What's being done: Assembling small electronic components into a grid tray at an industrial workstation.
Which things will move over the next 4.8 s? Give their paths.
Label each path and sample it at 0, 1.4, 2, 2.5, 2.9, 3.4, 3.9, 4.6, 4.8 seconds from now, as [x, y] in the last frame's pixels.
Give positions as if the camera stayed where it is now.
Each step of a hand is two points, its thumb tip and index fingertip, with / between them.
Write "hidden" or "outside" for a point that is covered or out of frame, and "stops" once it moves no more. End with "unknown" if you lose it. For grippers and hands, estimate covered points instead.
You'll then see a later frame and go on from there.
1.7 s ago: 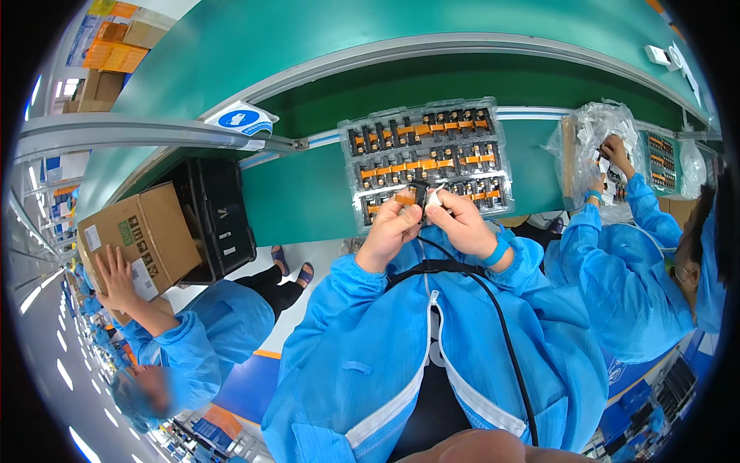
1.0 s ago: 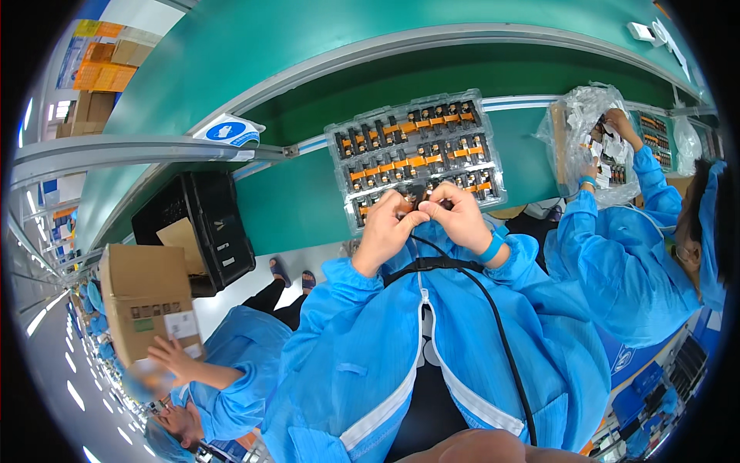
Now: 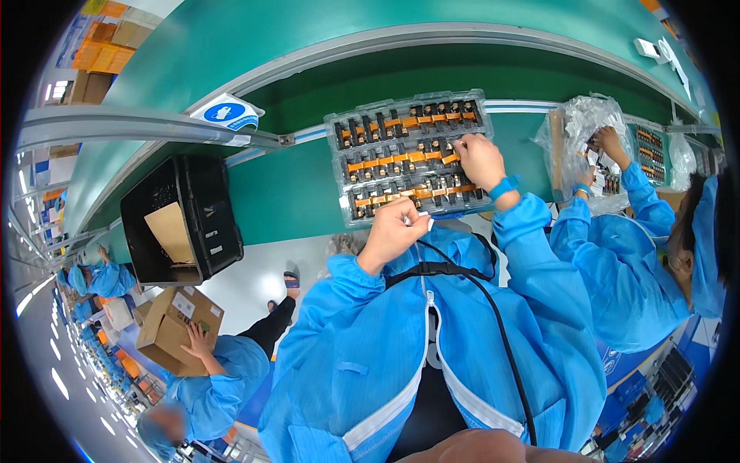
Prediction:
black component with orange ribbon: hidden [473, 144] [458, 174] [435, 181] [430, 200] [421, 192] [405, 181] [415, 173] [401, 174]
bunch of white film wrappers: [425, 221] [375, 205] [394, 203] [411, 202] [411, 211] hidden hidden hidden hidden
left hand: [427, 219]/[412, 226] [390, 208]/[383, 202] [441, 200]/[437, 180] [429, 205]/[431, 193] [430, 214]/[436, 196] [424, 203]/[416, 198] [410, 193]/[413, 184] [416, 179]/[417, 161] [411, 182]/[416, 165]
right hand: [458, 143]/[463, 145] [468, 149]/[479, 148] [441, 186]/[442, 174] [441, 197]/[445, 191] [442, 210]/[445, 206] [438, 210]/[442, 207] [450, 213]/[440, 220] [435, 212]/[449, 222] [446, 197]/[457, 209]

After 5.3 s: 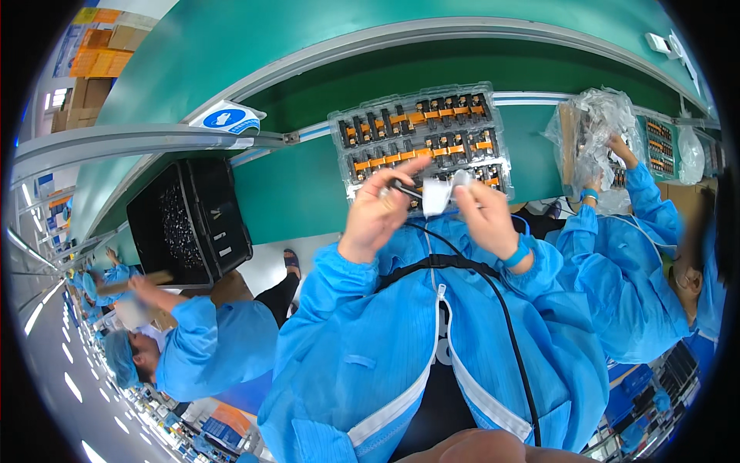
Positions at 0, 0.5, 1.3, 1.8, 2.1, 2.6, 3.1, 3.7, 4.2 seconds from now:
black component with orange ribbon: [405, 189] [433, 210] [440, 204] [460, 208] [464, 200] [478, 141] [485, 141] [484, 141] [477, 139]
bunch of white film wrappers: hidden hidden hidden [444, 232] [446, 209] [408, 206] hidden hidden hidden
left hand: [401, 188]/[409, 180] [428, 212]/[437, 203] [439, 210]/[441, 200] [456, 204]/[458, 205] [466, 210]/[463, 197] [423, 201]/[432, 202] [412, 199]/[420, 190] [419, 205]/[424, 201] [414, 202]/[418, 201]
right hand: [461, 203]/[457, 202] [426, 198]/[422, 208] [447, 216]/[447, 208] [471, 212]/[470, 207] [465, 213]/[469, 212] [478, 142]/[484, 148] [485, 142]/[492, 146] [488, 139]/[493, 137] [488, 142]/[485, 127]

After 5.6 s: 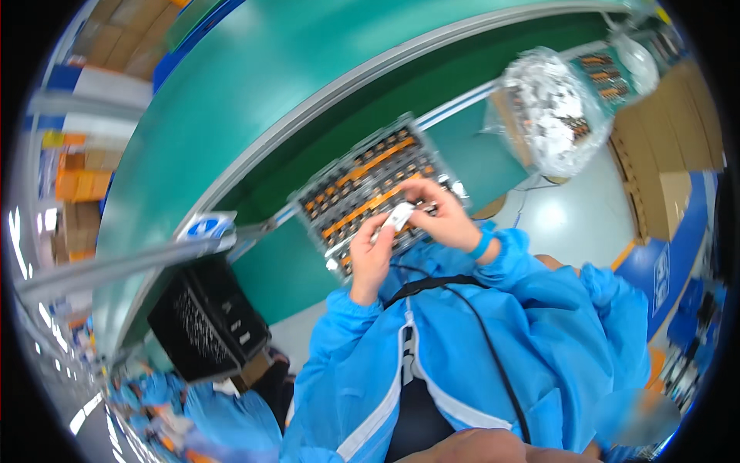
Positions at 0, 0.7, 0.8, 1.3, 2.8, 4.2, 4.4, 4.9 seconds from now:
black component with orange ribbon: [416, 205] [383, 234] [379, 232] [347, 230] [379, 222] [437, 165] [432, 164] hidden
left hand: [390, 227]/[391, 216] [382, 242]/[385, 222] [380, 244]/[383, 229] [355, 234]/[357, 228] [390, 234]/[390, 235] [388, 245]/[389, 250] [383, 244]/[387, 251] [380, 244]/[385, 246]
right hand: [410, 215]/[402, 187] [395, 248]/[398, 243] [393, 245]/[403, 239] [386, 240]/[398, 239] [404, 222]/[405, 220] [435, 160]/[451, 160] [429, 149]/[437, 140] [440, 139]/[442, 129]

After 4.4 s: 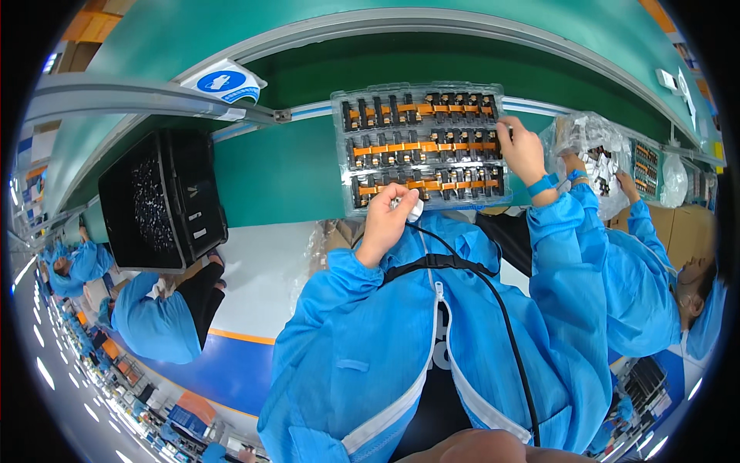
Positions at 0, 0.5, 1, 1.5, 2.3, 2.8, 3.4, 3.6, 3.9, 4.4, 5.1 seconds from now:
small black component: [506, 134] [511, 142] [477, 155] [165, 223] hidden hidden hidden hidden hidden hidden hidden
black component with orange ribbon: hidden hidden hidden hidden hidden hidden hidden hidden [444, 187] [432, 197] [440, 222]
bunch of white film wrappers: [413, 208] [415, 206] [355, 220] [318, 254] [355, 198] [373, 201] [380, 205] [377, 201] [372, 205] [412, 210] [419, 223]
left hand: [416, 195]/[414, 202] [410, 192]/[412, 196] [347, 202]/[353, 211] [305, 247]/[312, 248] [370, 194]/[362, 189] [385, 194]/[380, 192] [399, 194]/[391, 203] [394, 189]/[387, 199] [390, 194]/[385, 199] [431, 213]/[429, 198] [437, 234]/[435, 220]
right hand: [499, 129]/[506, 125] [510, 126]/[511, 118] [472, 135]/[463, 116] [151, 199]/[155, 209] [502, 119]/[498, 105] [490, 113]/[490, 105] [446, 195]/[442, 188] [445, 198]/[442, 188] [447, 194]/[451, 189] [445, 197]/[448, 187] [442, 239]/[450, 233]

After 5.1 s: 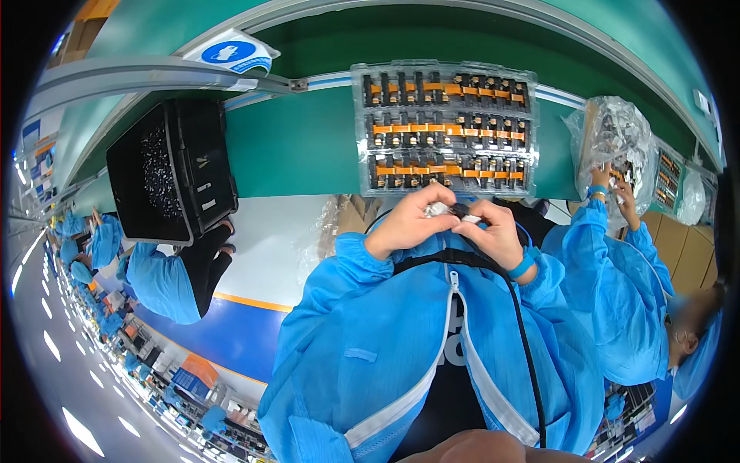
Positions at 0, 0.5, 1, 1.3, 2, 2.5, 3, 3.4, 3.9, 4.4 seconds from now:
black component with orange ribbon: [459, 211] [416, 184] [438, 222] [445, 221] [470, 163] [478, 167] [478, 167] hidden hidden hidden
black component with orange ribbon: hidden hidden hidden hidden hidden [479, 211] [521, 203] [475, 167] [479, 170] [470, 165]
bunch of white film wrappers: [437, 210] [428, 216] [420, 223] [422, 218] [431, 195] [462, 211] [444, 205] [452, 184] [454, 193] [450, 196]
left hand: [454, 223]/[454, 208] [407, 183]/[407, 181] [442, 232]/[435, 225] [442, 222]/[440, 217] [449, 196]/[440, 181] [485, 219]/[476, 199] [451, 211]/[449, 207] [469, 198]/[462, 203] [478, 193]/[471, 178] [458, 187]/[458, 176]
right hand: [458, 229]/[467, 223] [481, 254]/[491, 251] [439, 242]/[441, 228] [460, 239]/[463, 232] [465, 166]/[478, 173] [500, 197]/[478, 195] [509, 200]/[504, 186] [478, 172]/[492, 171] [502, 165]/[506, 166] [478, 171]/[486, 159]

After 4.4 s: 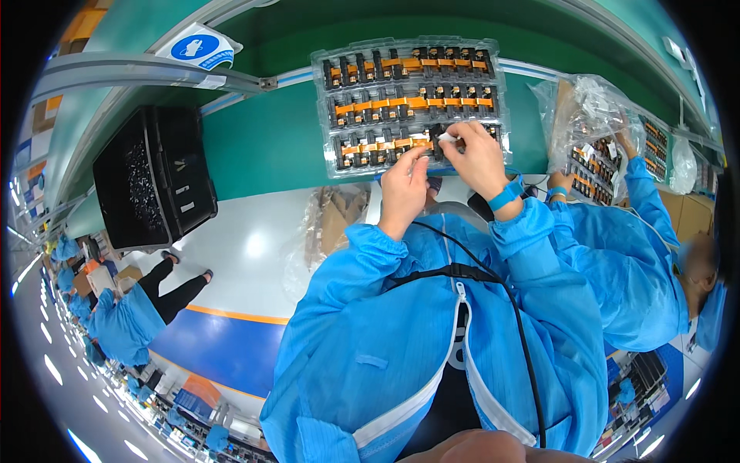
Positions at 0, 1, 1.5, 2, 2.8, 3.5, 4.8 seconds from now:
black component with orange ribbon: [438, 138] [427, 162] [400, 175] [423, 182] [439, 181] [457, 144] [463, 139]
bunch of white film wrappers: [420, 169] [410, 172] [389, 212] [406, 188] [420, 185] [389, 207] hidden
left hand: [428, 160]/[427, 151] [436, 172]/[432, 155] [391, 168]/[396, 157] [429, 190]/[426, 179] [443, 187]/[442, 180] [411, 208]/[418, 199] [396, 335]/[394, 330]
right hand: [448, 142]/[454, 129] [449, 190]/[457, 182] [478, 177]/[479, 181] [435, 203]/[434, 195] [450, 195]/[450, 194] [455, 138]/[462, 143] [487, 131]/[488, 133]

